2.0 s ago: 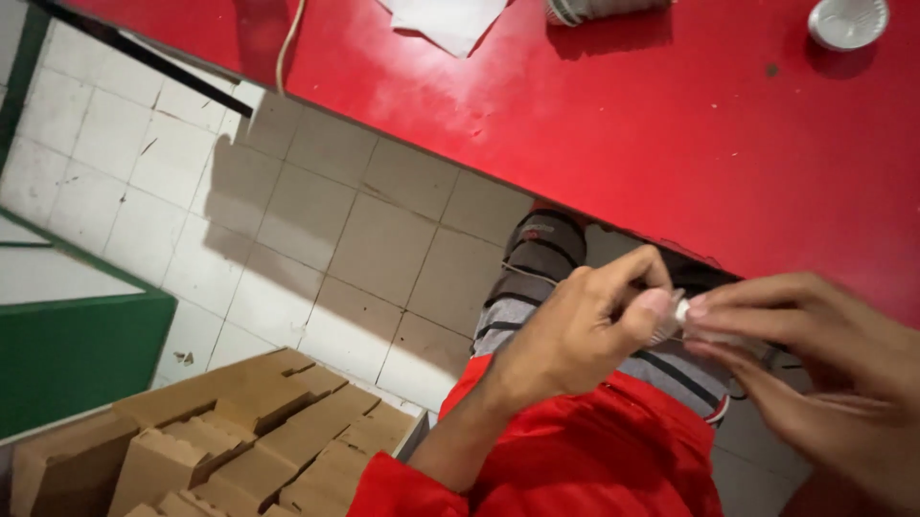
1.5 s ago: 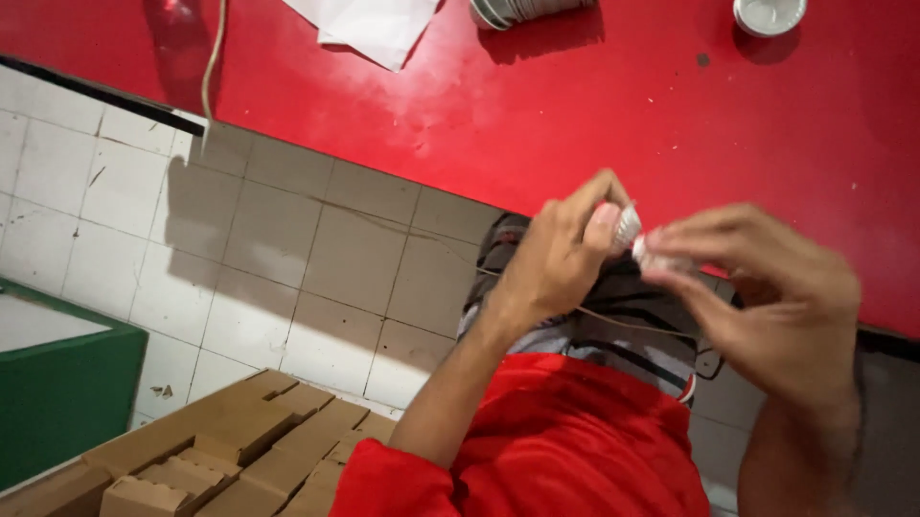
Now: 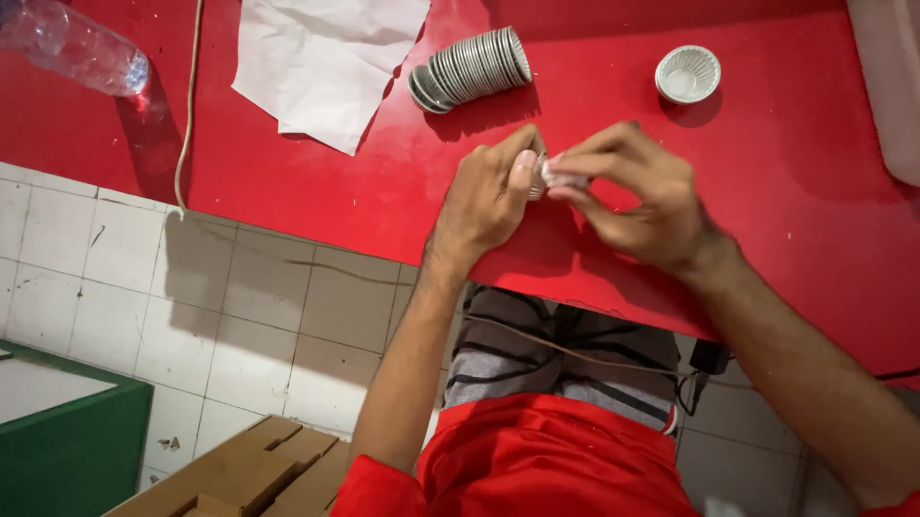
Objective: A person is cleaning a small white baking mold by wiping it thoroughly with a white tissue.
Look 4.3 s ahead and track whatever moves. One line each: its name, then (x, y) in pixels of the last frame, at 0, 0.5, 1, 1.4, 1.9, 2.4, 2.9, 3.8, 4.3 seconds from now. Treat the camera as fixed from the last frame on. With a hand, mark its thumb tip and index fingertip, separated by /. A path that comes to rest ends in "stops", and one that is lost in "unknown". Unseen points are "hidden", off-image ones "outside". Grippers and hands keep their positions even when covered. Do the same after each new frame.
small white fluted baking mold: (536, 178) (544, 175) (539, 181) (537, 182) (536, 183) (537, 182) (544, 166) (552, 307) (558, 411)
crumpled white tissue wad: (562, 175) (569, 176) (572, 180) (561, 177) (562, 179) (562, 180) (575, 185) (590, 333) (599, 434)
left hand: (535, 158)/(540, 170) (544, 164)/(543, 172) (535, 165)/(543, 172) (534, 166)/(543, 172) (533, 164)/(544, 174) (536, 166)/(543, 175) (535, 157)/(555, 154) (557, 339)/(533, 265) (550, 451)/(564, 356)
right hand: (552, 182)/(553, 161) (558, 174)/(549, 168) (553, 183)/(550, 173) (553, 175)/(548, 171) (554, 178)/(549, 175) (551, 182)/(550, 175) (557, 186)/(557, 180) (575, 338)/(593, 312) (588, 436)/(609, 413)

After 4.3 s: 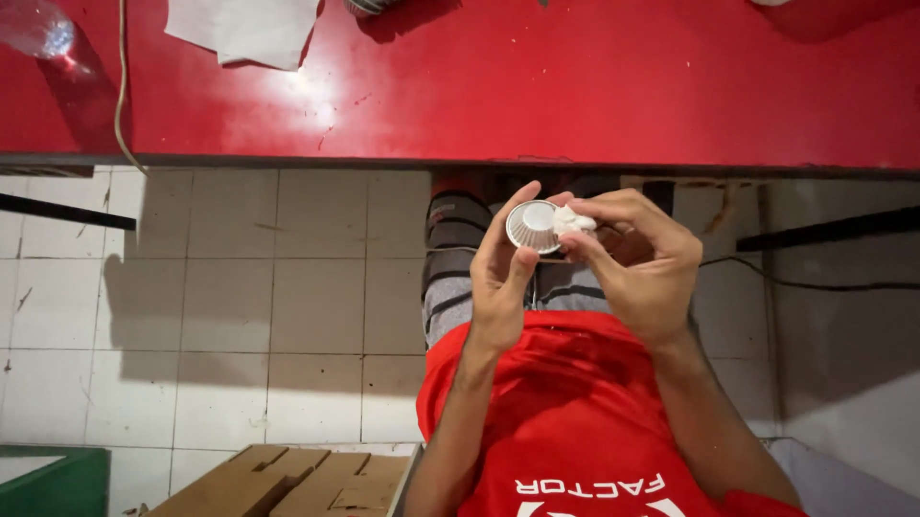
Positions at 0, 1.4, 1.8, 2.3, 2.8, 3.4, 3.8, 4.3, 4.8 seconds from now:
small white fluted baking mold: (533, 227) (507, 390) (545, 405) (561, 399) (588, 407) (591, 406) (595, 407) (606, 409) (604, 404)
crumpled white tissue wad: (572, 223) (562, 373) (599, 392) (607, 390) (637, 396) (655, 408) (661, 411) (668, 404) (647, 403)
left hand: (532, 252)/(528, 185) (503, 436)/(509, 335) (524, 445)/(561, 354) (530, 431)/(572, 343) (563, 443)/(604, 357) (572, 443)/(599, 359) (579, 445)/(601, 362) (587, 448)/(610, 362) (590, 443)/(611, 360)
right hand: (563, 228)/(577, 199) (556, 385)/(557, 362) (591, 412)/(596, 375) (602, 410)/(611, 383) (626, 417)/(632, 386) (639, 432)/(645, 397) (646, 437)/(656, 400) (645, 433)/(661, 396) (630, 431)/(649, 392)

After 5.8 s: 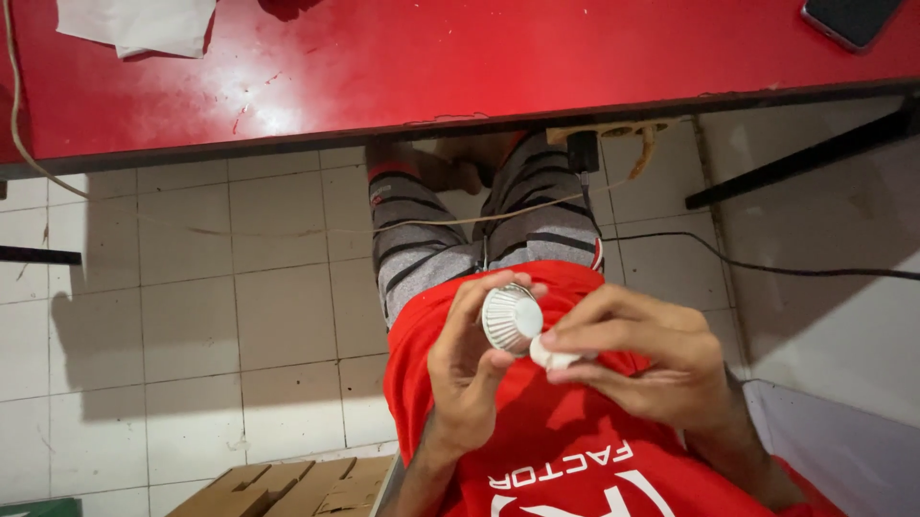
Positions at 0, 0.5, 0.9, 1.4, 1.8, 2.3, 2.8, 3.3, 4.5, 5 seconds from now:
small white fluted baking mold: (512, 317) (504, 316) (512, 312) (501, 308) (507, 310) (504, 307) (506, 305) (514, 322) (529, 326) (522, 315)
crumpled white tissue wad: (555, 352) (561, 340) (551, 346) (545, 339) (553, 337) (546, 351) (534, 356) (590, 323) (562, 324) (563, 324)
left hand: (500, 352)/(511, 280) (498, 351)/(501, 277) (515, 350)/(504, 277) (516, 341)/(482, 280) (509, 349)/(491, 281) (504, 347)/(483, 270) (491, 345)/(492, 268) (497, 361)/(506, 276) (526, 364)/(520, 282) (517, 355)/(515, 272)
right hand: (549, 379)/(548, 340) (550, 363)/(555, 321) (544, 364)/(556, 329) (533, 357)/(552, 326) (536, 359)/(559, 324) (544, 367)/(554, 331) (535, 379)/(540, 341) (591, 348)/(592, 307) (556, 344)/(563, 317) (553, 346)/(565, 322)

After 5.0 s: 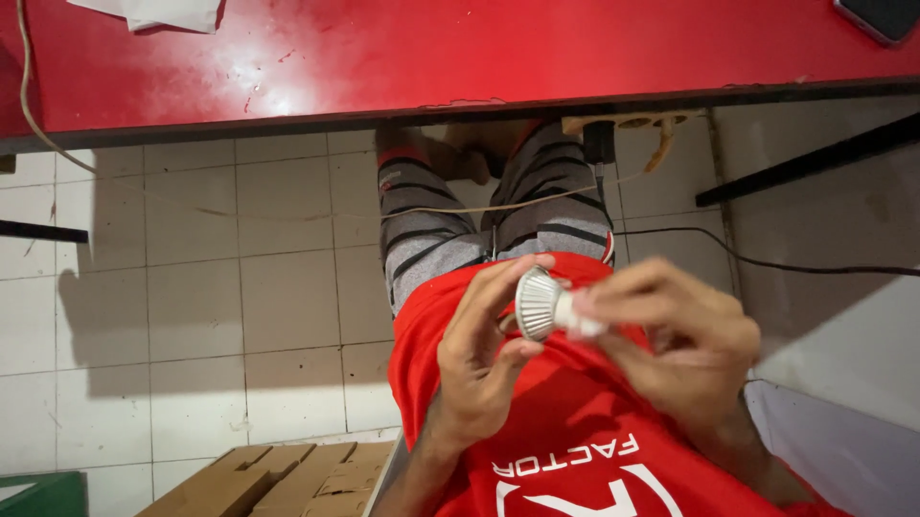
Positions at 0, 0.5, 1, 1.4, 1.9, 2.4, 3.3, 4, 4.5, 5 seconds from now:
small white fluted baking mold: (538, 304) (538, 304) (527, 302) (533, 304) (534, 307) (532, 302) (533, 307) (518, 260) (556, 157) (523, 118)
crumpled white tissue wad: (578, 314) (574, 324) (572, 318) (577, 301) (573, 318) (578, 298) (575, 294) (565, 265) (587, 142) (560, 119)
left hand: (532, 344)/(530, 261) (531, 346)/(534, 260) (522, 341)/(524, 261) (526, 344)/(525, 263) (528, 347)/(531, 263) (527, 340)/(526, 260) (523, 342)/(530, 259) (509, 296)/(507, 221) (554, 195)/(534, 121) (529, 152)/(506, 80)
right hand: (567, 336)/(581, 313) (564, 339)/(579, 309) (566, 337)/(572, 305) (566, 323)/(575, 296) (561, 337)/(572, 307) (569, 322)/(574, 291) (571, 309)/(576, 284) (552, 275)/(565, 247) (573, 159)/(585, 133) (544, 135)/(557, 105)

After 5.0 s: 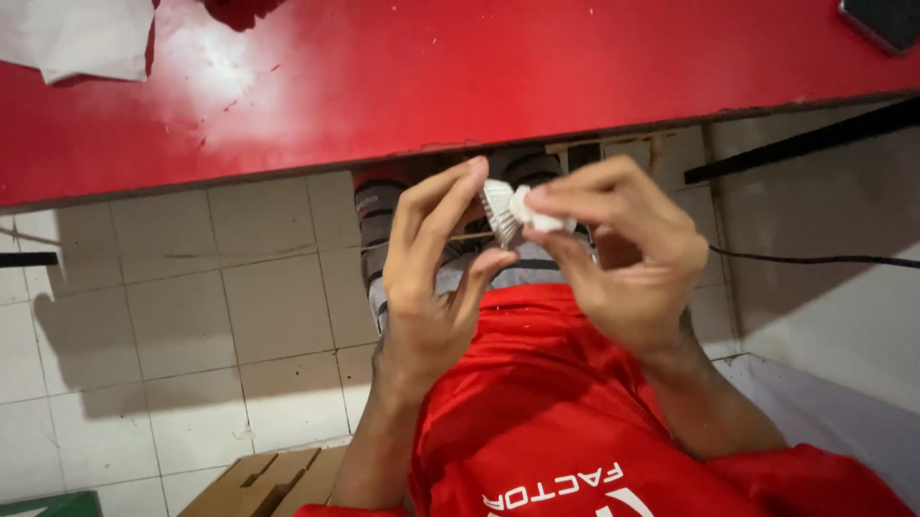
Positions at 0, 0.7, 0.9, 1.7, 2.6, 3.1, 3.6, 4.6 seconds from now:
small white fluted baking mold: (499, 211) (475, 168) (475, 161) (457, 113) (462, 106) (531, 131) (574, 201) (506, 174)
crumpled white tissue wad: (539, 211) (521, 154) (527, 165) (550, 121) (536, 141) (582, 182) (617, 198) (556, 166)
left hand: (508, 245)/(477, 172) (481, 205)/(459, 136) (473, 197)/(456, 127) (452, 145)/(438, 87) (454, 128)/(448, 83) (525, 156)/(514, 102) (568, 236)/(556, 159) (495, 204)/(493, 138)
right hand: (523, 225)/(535, 200) (511, 170)/(522, 138) (515, 183)/(525, 151) (528, 143)/(549, 110) (526, 157)/(533, 134) (569, 197)/(580, 170) (600, 220)/(622, 181) (544, 189)/(558, 155)

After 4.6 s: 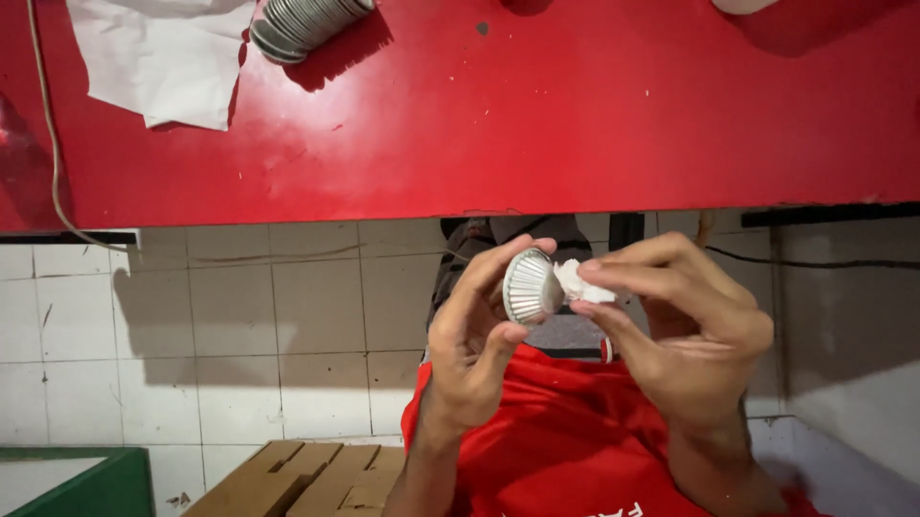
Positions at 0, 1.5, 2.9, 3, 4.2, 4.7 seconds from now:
small white fluted baking mold: (530, 286) (438, 210) (529, 125) (526, 122) (501, 134) (477, 148)
crumpled white tissue wad: (581, 283) (466, 219) (572, 148) (562, 161) (541, 143) (511, 138)
left hand: (515, 322)/(524, 242) (416, 237)/(435, 179) (506, 133)/(526, 100) (505, 132)/(525, 98) (479, 110)/(517, 126) (445, 117)/(497, 149)
right hand: (566, 302)/(584, 274) (454, 235)/(461, 209) (553, 162)/(566, 135) (543, 171)/(556, 146) (524, 147)/(525, 123) (506, 145)/(494, 130)

